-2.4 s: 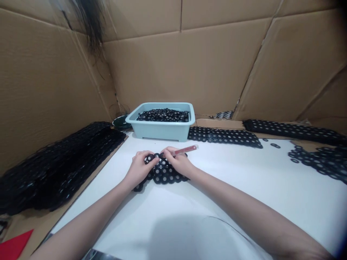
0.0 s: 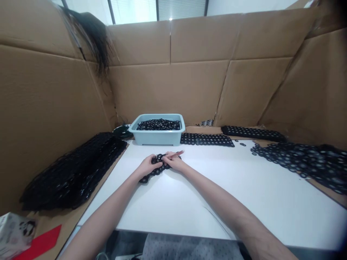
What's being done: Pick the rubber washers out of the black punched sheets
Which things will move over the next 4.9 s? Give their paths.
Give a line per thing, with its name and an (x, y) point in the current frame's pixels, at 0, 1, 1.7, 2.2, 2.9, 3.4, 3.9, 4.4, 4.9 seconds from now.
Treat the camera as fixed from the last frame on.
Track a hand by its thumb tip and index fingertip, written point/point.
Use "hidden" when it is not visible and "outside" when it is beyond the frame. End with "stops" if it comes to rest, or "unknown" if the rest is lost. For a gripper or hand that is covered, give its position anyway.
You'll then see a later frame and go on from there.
black punched rubber sheet: (157, 165) (204, 159) (203, 161) (206, 158) (208, 152) (206, 152) (208, 154) (209, 148) (210, 147)
slim red pen-like tool: (176, 155) (228, 156) (225, 164) (224, 162) (232, 155) (225, 161) (232, 156) (242, 150) (238, 154)
left hand: (161, 164)/(159, 162) (201, 161)/(199, 161) (204, 163)/(200, 163) (209, 162)/(207, 160) (204, 155)/(206, 152) (206, 156)/(205, 153) (209, 158)/(206, 158) (209, 152)/(205, 152) (212, 150)/(210, 148)
right hand: (164, 158)/(166, 165) (213, 158)/(216, 165) (209, 161)/(211, 166) (212, 155)/(210, 158) (214, 153)/(215, 159) (210, 156)/(211, 159) (215, 154)/(217, 159) (228, 146)/(227, 151) (219, 150)/(219, 156)

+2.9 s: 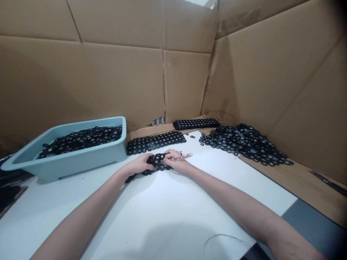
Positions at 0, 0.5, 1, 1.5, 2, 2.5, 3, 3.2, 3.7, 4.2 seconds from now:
slim red pen-like tool: (182, 157) (177, 166) (183, 159) (190, 150) (186, 156) (185, 159) (185, 158) (189, 154) (186, 162) (184, 161)
left hand: (153, 168)/(156, 161) (156, 168)/(156, 163) (160, 169)/(157, 170) (158, 162)/(155, 163) (159, 160)/(159, 157) (161, 163)/(159, 159) (163, 164)/(161, 162) (161, 162)/(161, 160) (161, 161)/(159, 161) (164, 164)/(162, 165)
right hand: (164, 161)/(166, 167) (161, 165)/(163, 168) (165, 162)/(169, 168) (176, 149)/(177, 155) (167, 158)/(169, 165) (167, 159)/(171, 165) (168, 158)/(172, 163) (170, 154)/(172, 161) (168, 157)/(172, 162) (167, 157)/(172, 162)

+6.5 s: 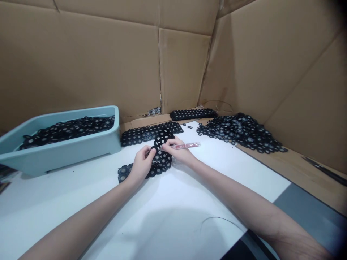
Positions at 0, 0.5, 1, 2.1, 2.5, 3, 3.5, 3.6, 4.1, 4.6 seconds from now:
slim red pen-like tool: (186, 146) (185, 147) (186, 147) (180, 150) (188, 143) (188, 146) (188, 144) (188, 143) (188, 141) (184, 147)
left hand: (156, 149)/(155, 155) (158, 151)/(154, 159) (158, 152)/(155, 159) (158, 154)/(154, 162) (157, 152)/(157, 156) (159, 150)/(157, 156) (158, 153)/(155, 158) (158, 154)/(156, 158) (158, 156)/(160, 152) (160, 152)/(160, 156)
right hand: (164, 145)/(168, 152) (164, 146)/(167, 151) (164, 148)/(170, 152) (162, 149)/(168, 151) (167, 142)/(171, 147) (167, 142)/(172, 147) (166, 141)/(172, 147) (166, 141)/(172, 146) (169, 140)/(173, 145) (164, 147)/(170, 151)

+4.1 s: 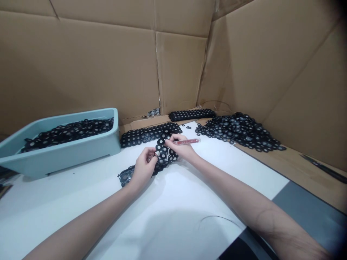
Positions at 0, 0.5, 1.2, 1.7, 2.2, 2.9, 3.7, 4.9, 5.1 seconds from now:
black punched rubber sheet: (162, 155) (161, 159) (159, 159) (159, 160) stops
slim red pen-like tool: (187, 142) (182, 147) (185, 146) (184, 150) (183, 149) (182, 150) stops
left hand: (157, 156)/(159, 153) (159, 153)/(158, 157) (156, 152)/(155, 152) (156, 152)/(156, 154) (156, 155)/(155, 150) (153, 150)/(154, 154) (153, 152)/(153, 155) stops
right hand: (167, 141)/(172, 146) (163, 147)/(168, 152) (164, 146)/(168, 151) (163, 147)/(169, 152) (164, 146)/(169, 151) (163, 148)/(169, 153) stops

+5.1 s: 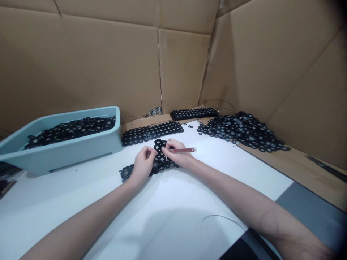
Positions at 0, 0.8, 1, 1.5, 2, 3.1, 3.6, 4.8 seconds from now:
left hand: (156, 151)/(155, 155) (157, 153)/(156, 157) (158, 154)/(156, 158) (157, 153)/(155, 154) (155, 152)/(152, 150) (156, 153)/(152, 149) (157, 154)/(155, 151) (156, 153)/(152, 149)

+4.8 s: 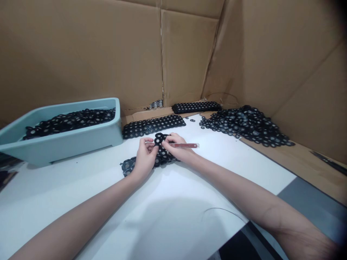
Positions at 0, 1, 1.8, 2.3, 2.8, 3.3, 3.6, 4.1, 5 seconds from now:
black punched rubber sheet: (160, 155) (160, 153) (163, 152) (162, 151) (165, 150) stops
slim red pen-like tool: (184, 145) (185, 145) (188, 138) (196, 133) (195, 133) (189, 140) (184, 144) (192, 136) (195, 133)
left hand: (157, 146)/(153, 142) (157, 144)/(151, 141) (159, 148)/(156, 141) (160, 143)/(159, 144) (164, 147)/(164, 146) (163, 146)/(163, 145) (163, 145)/(164, 144) (161, 144)/(160, 145) (158, 144)/(159, 145)
right hand: (164, 142)/(168, 149) (164, 141)/(167, 147) (167, 139)/(170, 145) (171, 132)/(172, 140) (171, 134)/(173, 141) (167, 139)/(173, 146) (166, 137)/(171, 145) (171, 132)/(176, 140) (173, 131)/(175, 139)

